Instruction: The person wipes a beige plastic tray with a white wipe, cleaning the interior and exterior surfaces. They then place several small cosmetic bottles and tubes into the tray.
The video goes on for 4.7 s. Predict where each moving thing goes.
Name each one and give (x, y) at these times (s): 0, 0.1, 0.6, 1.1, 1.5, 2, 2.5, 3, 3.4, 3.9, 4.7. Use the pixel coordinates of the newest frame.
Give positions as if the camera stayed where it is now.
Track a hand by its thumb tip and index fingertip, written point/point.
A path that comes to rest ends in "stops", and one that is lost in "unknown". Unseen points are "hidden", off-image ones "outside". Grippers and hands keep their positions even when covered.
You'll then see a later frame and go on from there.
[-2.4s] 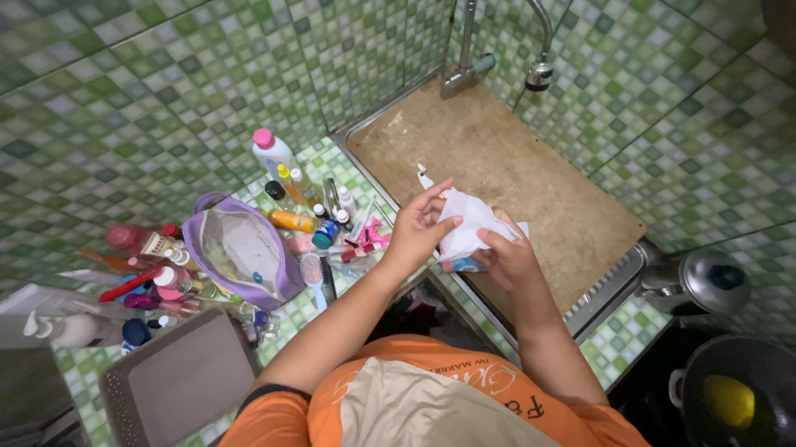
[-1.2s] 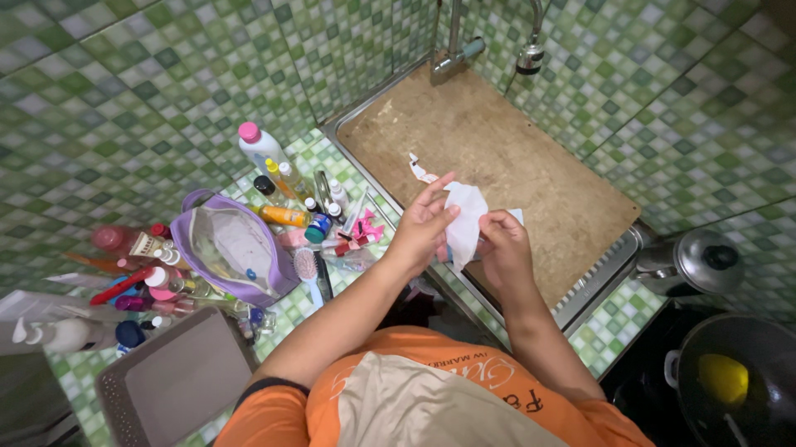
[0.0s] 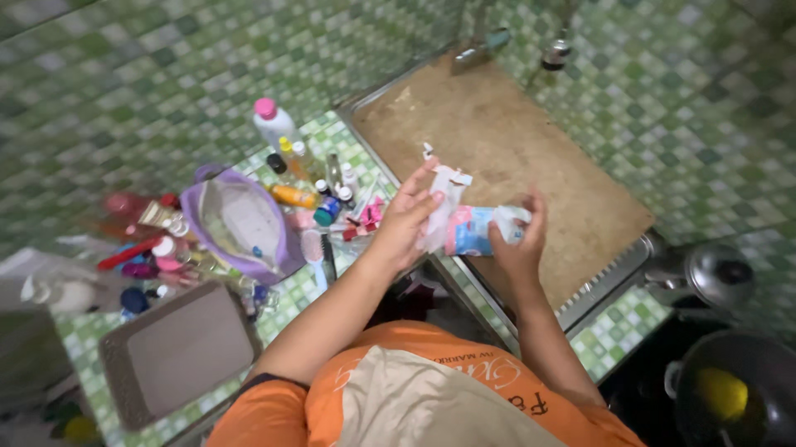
beige plastic tray: (179, 353) (179, 353) (179, 353) (189, 354) (150, 391) outside outside outside (48, 373) (95, 327) (128, 313)
white wipe: (445, 201) (455, 211) (372, 259) (233, 338) (185, 350) (128, 383) (44, 425) outside outside (9, 324) (36, 298)
left hand: (442, 196)/(438, 158) (446, 209)/(446, 172) (296, 276)/(279, 245) (109, 422)/(92, 417) outside outside outside outside outside (7, 434)/outside (41, 407)/outside
right hand: (493, 222)/(535, 188) (467, 241)/(486, 198) (390, 259)/(386, 242) (242, 326)/(235, 316) (193, 338)/(185, 330) (131, 373)/(124, 366) (46, 410)/(36, 403) outside outside (45, 393)/(23, 329) (100, 323)/(53, 308)

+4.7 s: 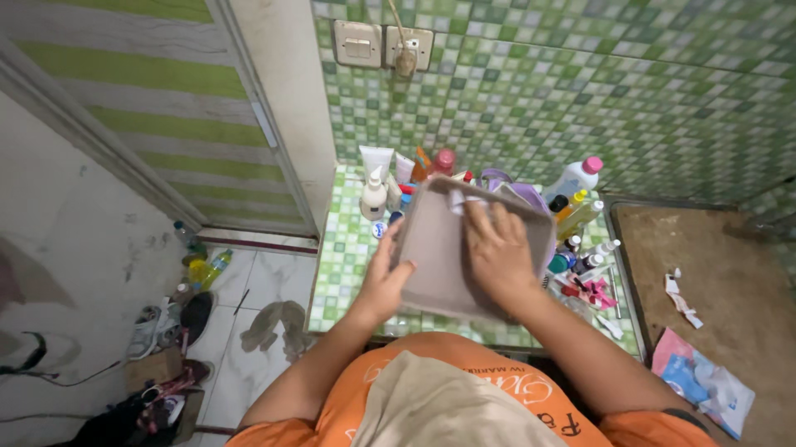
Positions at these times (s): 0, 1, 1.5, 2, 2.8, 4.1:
beige plastic tray: (473, 248) (464, 230) (449, 222) (456, 227) (450, 221) (450, 209)
white wipe: (468, 202) (414, 261) (397, 240) (400, 223) (439, 249) (492, 230)
left hand: (411, 263)/(404, 221) (403, 248)/(391, 213) (384, 248)/(367, 211) (391, 254)/(375, 216) (392, 261)/(368, 213) (392, 249)/(372, 210)
right hand: (478, 244)/(471, 215) (422, 312)/(410, 279) (401, 317)/(391, 257) (395, 307)/(391, 238) (417, 319)/(434, 263) (461, 258)/(492, 248)

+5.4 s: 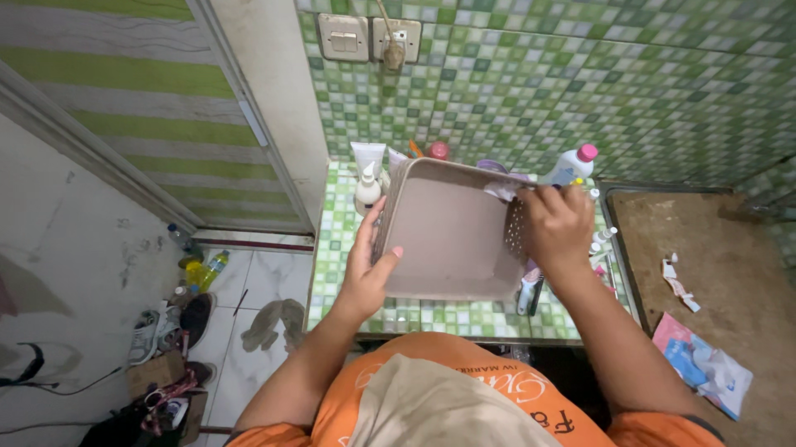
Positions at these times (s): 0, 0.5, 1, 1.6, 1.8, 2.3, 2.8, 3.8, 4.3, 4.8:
beige plastic tray: (455, 231) (463, 219) (501, 243) (462, 208) (455, 202) (496, 221) (468, 212) (466, 223) (444, 256) (447, 229)
white wipe: (504, 190) (445, 249) (459, 245) (475, 240) (429, 241) (428, 225) (445, 252) (449, 270) (452, 250) (456, 226)
left hand: (396, 252)/(384, 201) (400, 244)/(384, 196) (428, 252)/(419, 206) (392, 237)/(374, 186) (387, 235)/(369, 186) (425, 249)/(412, 203) (402, 241)/(386, 197) (401, 250)/(386, 207) (439, 273)/(416, 219) (411, 238)/(388, 246)
right hand: (531, 206)/(522, 191) (451, 269)/(446, 262) (451, 221)/(446, 192) (453, 284)/(477, 254) (434, 300)/(433, 254) (421, 327)/(423, 244) (444, 315)/(446, 265) (449, 301)/(448, 271) (485, 288)/(485, 270) (451, 288)/(452, 242)

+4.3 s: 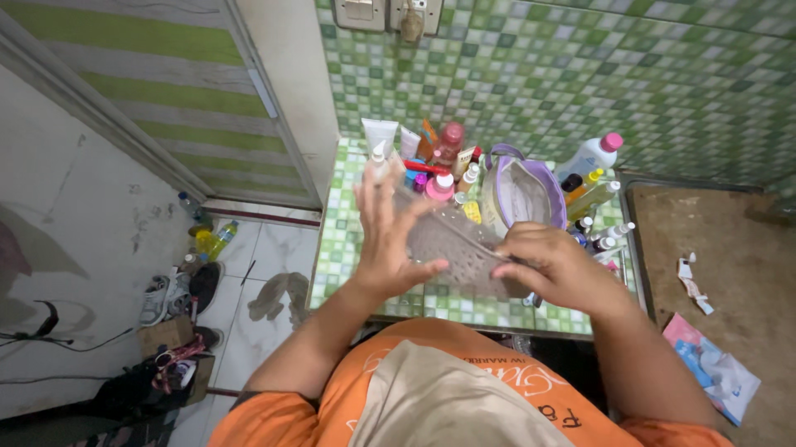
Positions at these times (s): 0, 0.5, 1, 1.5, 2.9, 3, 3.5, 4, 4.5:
beige plastic tray: (455, 242) (461, 214) (452, 199) (442, 217) (421, 173) (420, 170) (386, 162) (408, 190) (452, 213)
white wipe: (464, 237) (470, 212) (419, 221) (438, 194) (503, 226) (531, 194) (527, 190) (450, 240) (467, 217)
left hand: (449, 259)/(429, 202) (423, 221)/(398, 228) (402, 219)/(385, 229) (365, 208)/(375, 229) (343, 190)/(365, 180) (345, 193)/(369, 182) (301, 201)/(336, 176) (354, 185)/(392, 165) (397, 212)/(433, 207)
right hand: (495, 278)/(497, 259) (460, 275)/(465, 228) (408, 313)/(414, 229) (454, 242)/(448, 176) (506, 221)/(502, 218) (532, 200)/(525, 199) (534, 202)/(545, 177) (458, 247)/(440, 221) (460, 219)/(493, 142)

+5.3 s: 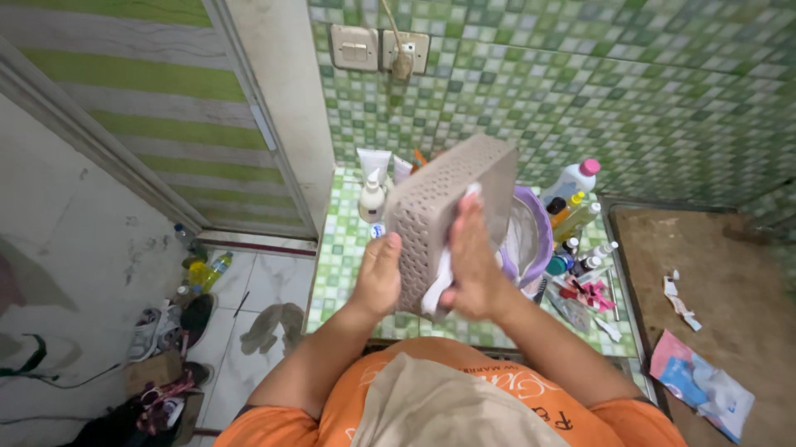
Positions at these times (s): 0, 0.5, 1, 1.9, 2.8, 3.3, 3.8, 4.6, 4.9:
beige plastic tray: (450, 221) (448, 231) (445, 236) (415, 198) (440, 160) (469, 182) (474, 239) (480, 240) (468, 239)
white wipe: (443, 273) (450, 183) (437, 194) (419, 210) (461, 233) (567, 206) (549, 222) (514, 214) (497, 211)
left hand: (392, 237)/(427, 227) (418, 233)/(453, 235) (429, 249)/(457, 239) (396, 214)/(423, 177) (353, 200)/(389, 178) (367, 214)/(408, 198) (378, 210)/(417, 214) (426, 239)/(435, 239) (425, 238)/(414, 252)
right hand: (438, 296)/(455, 214) (459, 228)/(449, 205) (446, 247)/(426, 224) (421, 241)/(421, 188) (447, 263)/(490, 204) (532, 206)/(552, 181) (567, 193)/(550, 164) (498, 245)/(489, 208) (492, 240)/(490, 181)

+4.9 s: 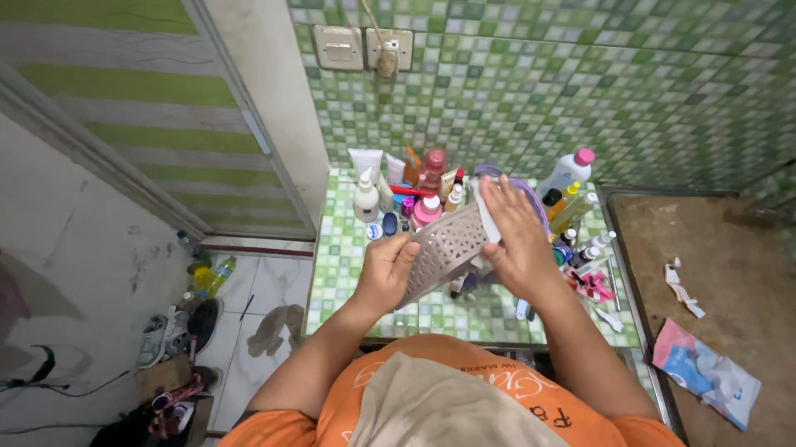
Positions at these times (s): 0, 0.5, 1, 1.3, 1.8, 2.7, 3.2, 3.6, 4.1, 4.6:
beige plastic tray: (463, 242) (466, 243) (462, 252) (456, 253) (448, 256) (421, 223) (425, 214) (434, 236) (426, 218) (422, 224)
white wipe: (488, 214) (451, 249) (442, 239) (466, 249) (478, 249) (518, 273) (512, 233) (479, 212) (417, 254) (401, 232)
left hand: (419, 243)/(409, 257) (410, 249)/(400, 263) (415, 243)/(410, 258) (417, 246)/(410, 261) (398, 240)/(390, 262) (322, 217)/(355, 203) (340, 224)/(370, 212) (358, 233)/(387, 222) (368, 225)/(384, 215) (330, 217)/(395, 197)
right hand: (483, 243)/(480, 184) (457, 272)/(442, 241) (447, 281)/(433, 234) (454, 271)/(447, 225) (483, 245)/(474, 211) (519, 263)/(520, 239) (515, 235)/(521, 206) (448, 239)/(487, 181) (401, 314)/(413, 233) (381, 331)/(378, 247)

